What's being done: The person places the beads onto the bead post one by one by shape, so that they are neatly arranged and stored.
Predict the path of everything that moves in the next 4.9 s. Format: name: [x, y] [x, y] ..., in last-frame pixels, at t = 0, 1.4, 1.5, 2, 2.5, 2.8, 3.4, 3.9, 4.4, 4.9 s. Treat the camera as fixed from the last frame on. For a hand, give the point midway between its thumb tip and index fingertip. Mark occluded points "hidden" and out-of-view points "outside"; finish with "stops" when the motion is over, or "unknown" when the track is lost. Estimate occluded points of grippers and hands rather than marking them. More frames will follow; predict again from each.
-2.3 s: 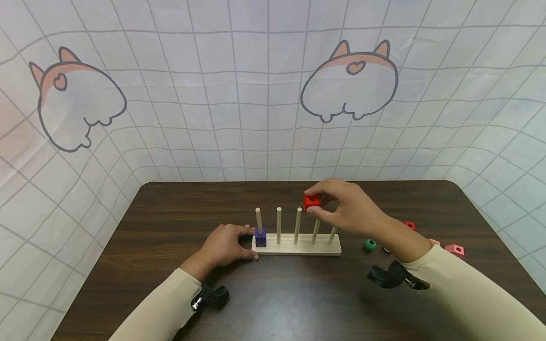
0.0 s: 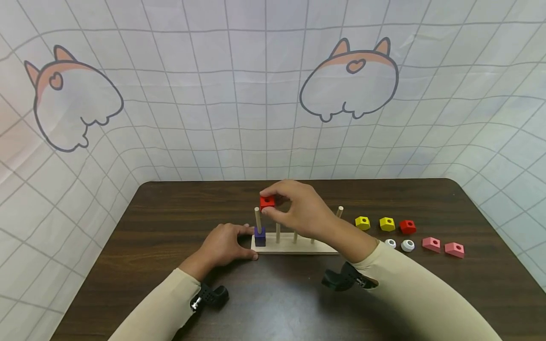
red square bead: [267, 203] [257, 212] [258, 213] [259, 217] [258, 221] [259, 225] [260, 232] stops
right hand: [262, 204] [254, 214] [255, 214] [258, 216] [260, 215] [263, 216] [262, 229] [267, 222] [286, 234] [334, 238]

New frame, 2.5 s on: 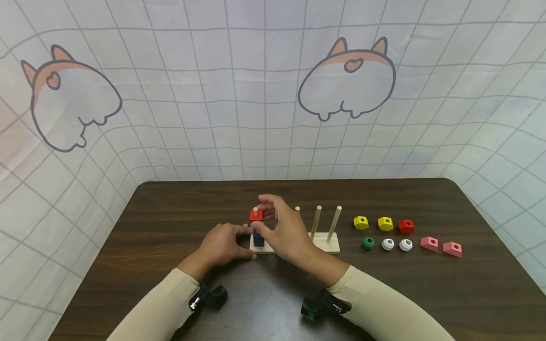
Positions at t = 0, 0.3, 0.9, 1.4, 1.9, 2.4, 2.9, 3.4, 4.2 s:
red square bead: [256, 216] [257, 220] [258, 227] stops
right hand: [257, 210] [260, 211] [259, 223] [264, 217] [282, 228] [329, 233] [365, 231] [366, 239] [364, 243]

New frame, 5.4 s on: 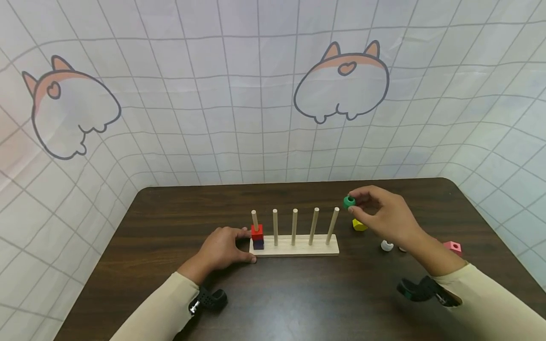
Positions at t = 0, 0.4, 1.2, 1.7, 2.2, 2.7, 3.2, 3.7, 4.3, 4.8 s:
green round bead: [349, 202] [341, 197] [318, 198] [302, 200] [288, 202] [278, 204] [274, 207] [274, 213] [274, 218] [275, 226]
right hand: [347, 204] [340, 199] [317, 200] [302, 202] [288, 204] [278, 205] [274, 208] [274, 213] [274, 215] [276, 222]

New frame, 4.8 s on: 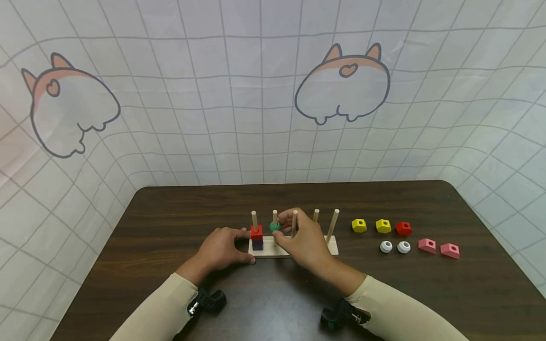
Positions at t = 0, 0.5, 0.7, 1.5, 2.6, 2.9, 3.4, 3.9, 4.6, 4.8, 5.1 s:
green round bead: [275, 226] [275, 233] [275, 236] [275, 243] stops
white round bead: [386, 246] [386, 246] [386, 246] [386, 246] [386, 246] [386, 246] [386, 246] [386, 247] [374, 229] [370, 222] [361, 214]
right hand: [276, 223] [277, 230] [277, 232] [279, 234] [341, 244] [360, 239] [376, 241] [379, 245] [369, 229] [365, 220] [358, 216]

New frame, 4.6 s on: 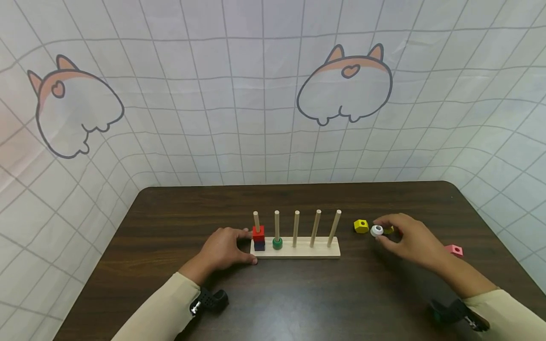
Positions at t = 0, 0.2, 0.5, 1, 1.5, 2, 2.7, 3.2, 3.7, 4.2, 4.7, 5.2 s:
white round bead: [376, 230] [372, 223] [363, 214] [353, 201] [336, 195] [317, 197] [297, 200] [284, 203] [276, 207] [276, 210] [276, 217] [277, 220]
right hand: [371, 230] [367, 221] [360, 216] [350, 203] [333, 197] [314, 198] [295, 201] [283, 204] [276, 209] [275, 211] [276, 216] [276, 220]

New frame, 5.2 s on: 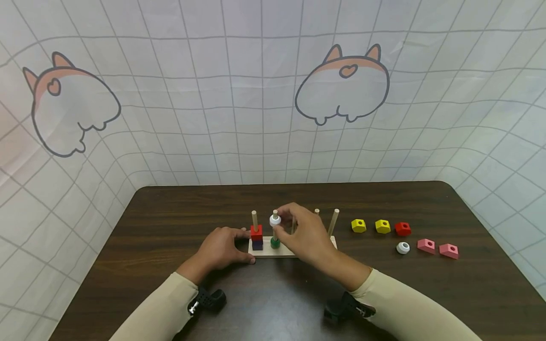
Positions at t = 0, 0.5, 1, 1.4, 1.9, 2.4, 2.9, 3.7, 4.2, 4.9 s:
white round bead: [275, 220] [275, 226] [275, 230] [275, 234] stops
right hand: [274, 219] [276, 223] [276, 228] [276, 231] [276, 233] [283, 230] [302, 240] [360, 242] [385, 238] [396, 247]

